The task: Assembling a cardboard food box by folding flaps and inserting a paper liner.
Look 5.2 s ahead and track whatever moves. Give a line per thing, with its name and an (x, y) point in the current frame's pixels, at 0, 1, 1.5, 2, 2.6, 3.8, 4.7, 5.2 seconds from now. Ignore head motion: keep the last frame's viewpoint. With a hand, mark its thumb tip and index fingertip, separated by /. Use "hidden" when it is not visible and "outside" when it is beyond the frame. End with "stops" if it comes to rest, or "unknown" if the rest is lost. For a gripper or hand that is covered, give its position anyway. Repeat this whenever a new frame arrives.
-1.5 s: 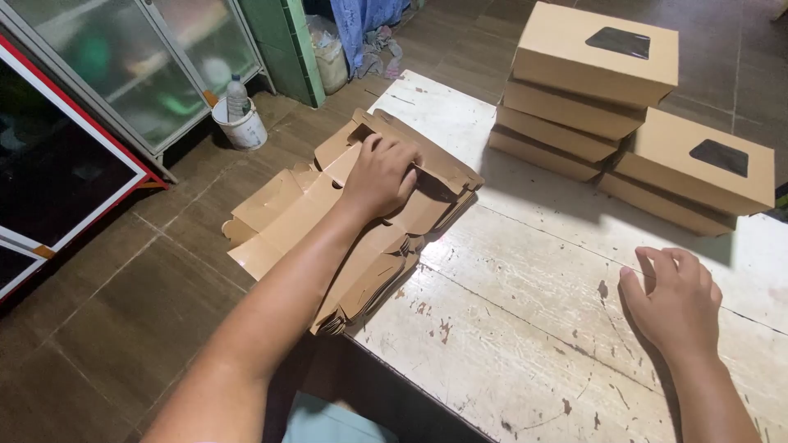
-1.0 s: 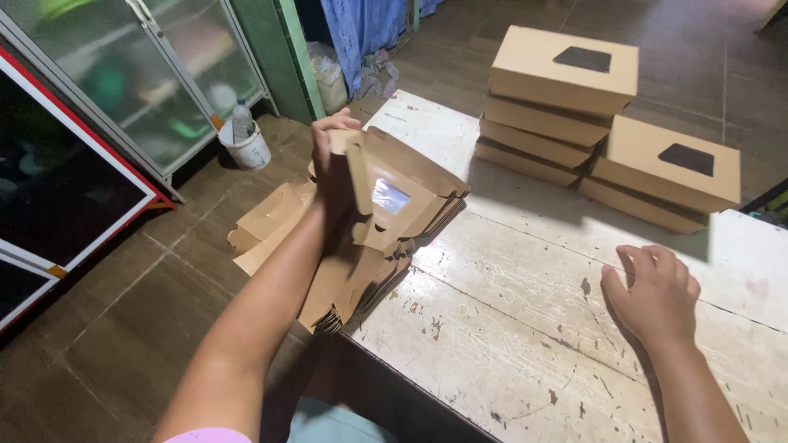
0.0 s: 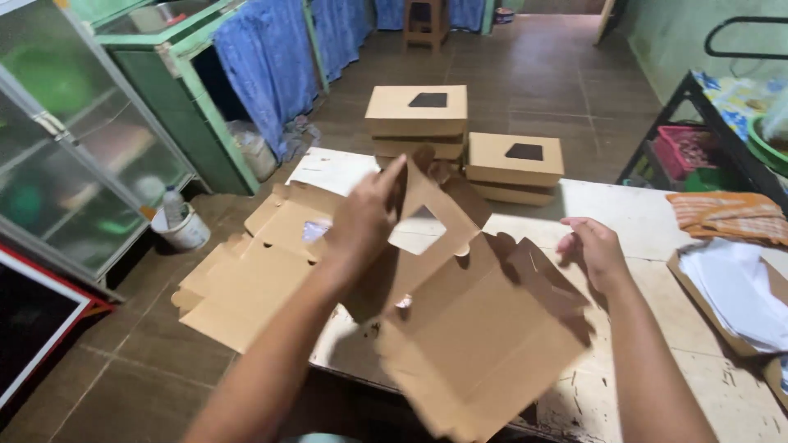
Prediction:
brown cardboard box blank with window: (462, 295) (490, 292) (488, 293) (507, 291) (503, 295) (507, 303) (514, 305) (508, 317)
left hand: (392, 199)/(402, 157) (514, 281)/(517, 257) (497, 275)/(517, 255) (513, 271)/(517, 246) (492, 256)/(509, 248) (508, 269)/(507, 245) (511, 264)/(502, 245) (508, 262)/(504, 261)
right hand: (574, 223)/(561, 221) (556, 274)/(561, 271) (566, 280)/(560, 271) (588, 274)/(578, 247) (548, 279)/(555, 277) (555, 271)/(551, 260) (556, 267)/(547, 253) (553, 263)/(548, 256)

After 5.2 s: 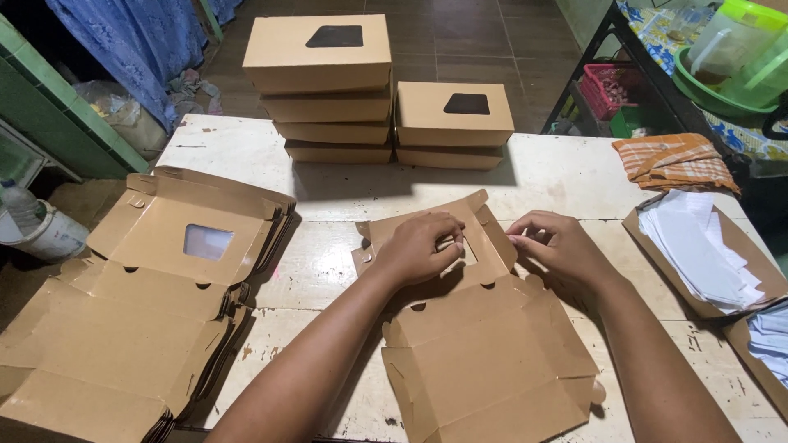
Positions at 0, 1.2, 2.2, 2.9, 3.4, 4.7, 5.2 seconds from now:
brown cardboard box blank with window: (468, 314) (472, 327) (479, 331) (480, 330) (478, 331) (498, 316) (500, 316)
left hand: (462, 248)/(457, 246) (469, 242)/(461, 249) (429, 222)/(438, 200) (451, 238)/(458, 186) (424, 230)/(439, 195) (449, 232)/(458, 205) (458, 247)/(462, 226)
right hand: (512, 242)/(505, 234) (509, 245)/(506, 229) (514, 232)/(513, 218) (520, 230)/(515, 217) (543, 241)/(532, 220) (518, 230)/(510, 209) (511, 232)/(510, 211)

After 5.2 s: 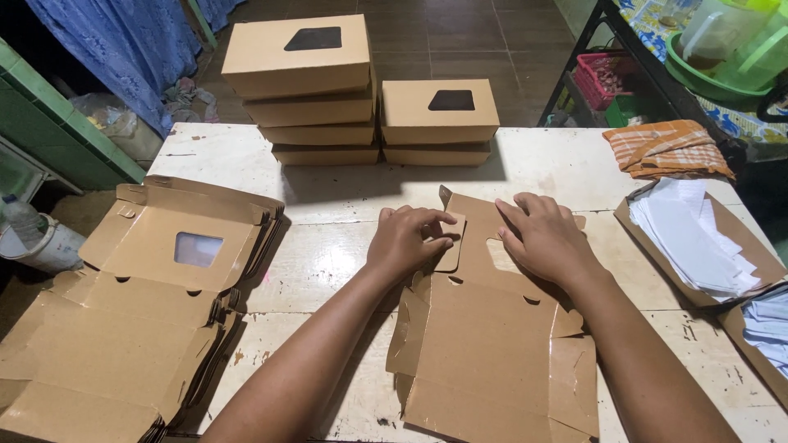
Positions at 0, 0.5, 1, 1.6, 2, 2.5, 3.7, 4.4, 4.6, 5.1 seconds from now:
brown cardboard box blank with window: (492, 313) (488, 312) (487, 316) (493, 318) (494, 314) (492, 303) (498, 269) stops
left hand: (447, 245)/(451, 224) (449, 243)/(449, 227) (449, 240)/(450, 226) (457, 251)/(446, 217) (438, 266)/(456, 243) (457, 269)/(467, 238) (410, 243)/(431, 202) (429, 262)/(432, 249) (428, 262)/(429, 252) (422, 233)/(432, 214)
right hand: (501, 228)/(500, 207) (495, 247)/(489, 218) (474, 303)/(475, 272) (466, 322)/(458, 259) (457, 297)/(471, 232) (460, 287)/(485, 229) (458, 306)/(478, 201) (458, 278)/(474, 194) (458, 277)/(474, 196) (461, 281)/(461, 220)

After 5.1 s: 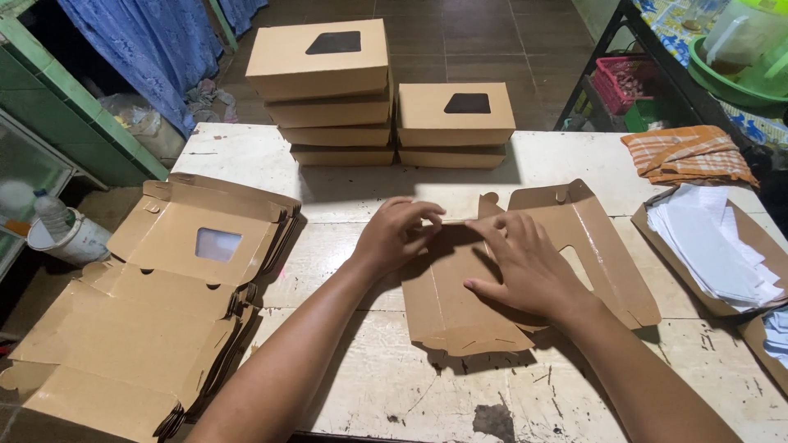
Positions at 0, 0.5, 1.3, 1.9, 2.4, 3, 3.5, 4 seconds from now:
left hand: (432, 235)/(443, 217) (409, 223)/(422, 179) (406, 227)/(421, 232) (418, 229)/(424, 219) (406, 216)/(409, 183) (428, 225)/(432, 175) (443, 247)/(452, 205) (424, 246)/(453, 212)
right hand: (470, 283)/(471, 223) (456, 322)/(451, 236) (460, 305)/(467, 232) (461, 305)/(461, 235) (460, 348)/(444, 254) (461, 341)/(443, 253) (480, 290)/(455, 251) (519, 282)/(493, 235)

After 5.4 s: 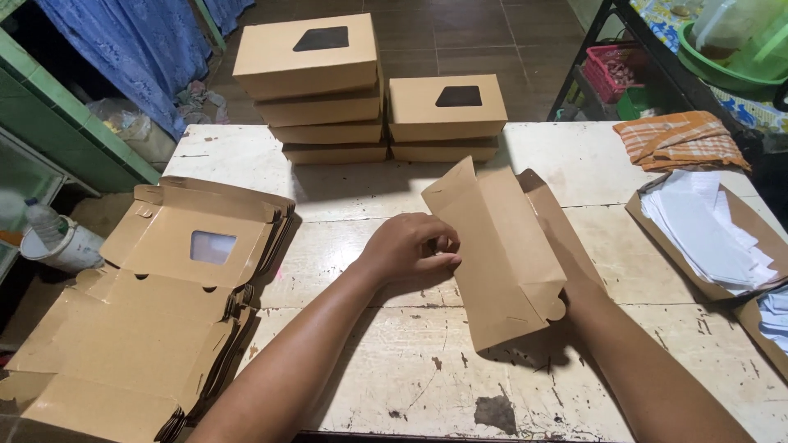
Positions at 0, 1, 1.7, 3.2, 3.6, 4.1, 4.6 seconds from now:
brown cardboard box blank with window: (505, 256) (533, 240) (510, 259) (496, 310) (492, 305) (477, 293) (464, 274)
left hand: (457, 260)/(457, 243) (452, 273)/(475, 244) (392, 199)/(410, 165) (434, 239)/(428, 235) (470, 302)/(485, 253) (463, 287)/(455, 248) (485, 338)/(484, 254)
right hand: (482, 283)/(477, 242) (500, 291)/(495, 249) (484, 282)/(477, 239) (501, 299)/(502, 251) (513, 295)/(509, 251) (521, 248)/(534, 224) (527, 213)/(546, 194)

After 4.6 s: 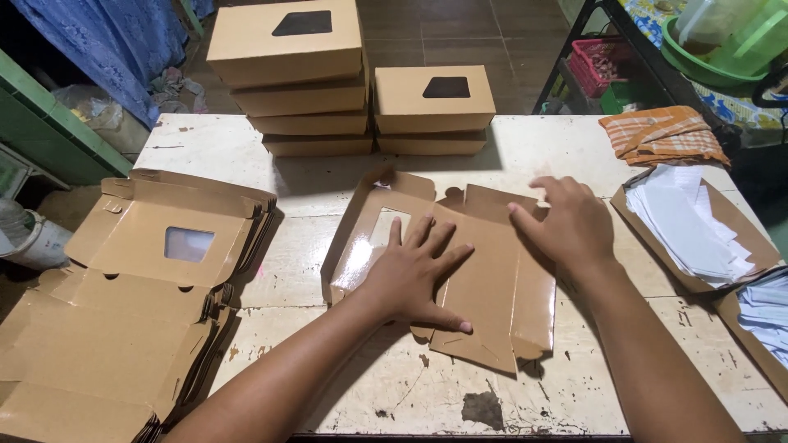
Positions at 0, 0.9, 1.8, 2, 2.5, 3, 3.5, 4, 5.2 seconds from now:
brown cardboard box blank with window: (449, 271) (425, 276) (436, 277) (433, 272) (427, 276) (430, 273) (432, 273) (426, 272) (418, 272)
left hand: (470, 336)/(470, 250) (481, 231)/(483, 207) (484, 216)/(493, 201) (485, 213)/(494, 204) (495, 225)/(503, 210) (493, 221)/(499, 206) (501, 228)/(507, 214) (496, 222)/(503, 207) (488, 218)/(496, 204)
right hand: (513, 208)/(531, 189) (492, 223)/(491, 209) (548, 192)/(519, 207) (539, 191)/(518, 199) (534, 195)/(523, 191) (522, 202)/(504, 195) (514, 215)/(509, 214) (536, 190)/(501, 183) (502, 207)/(508, 206)

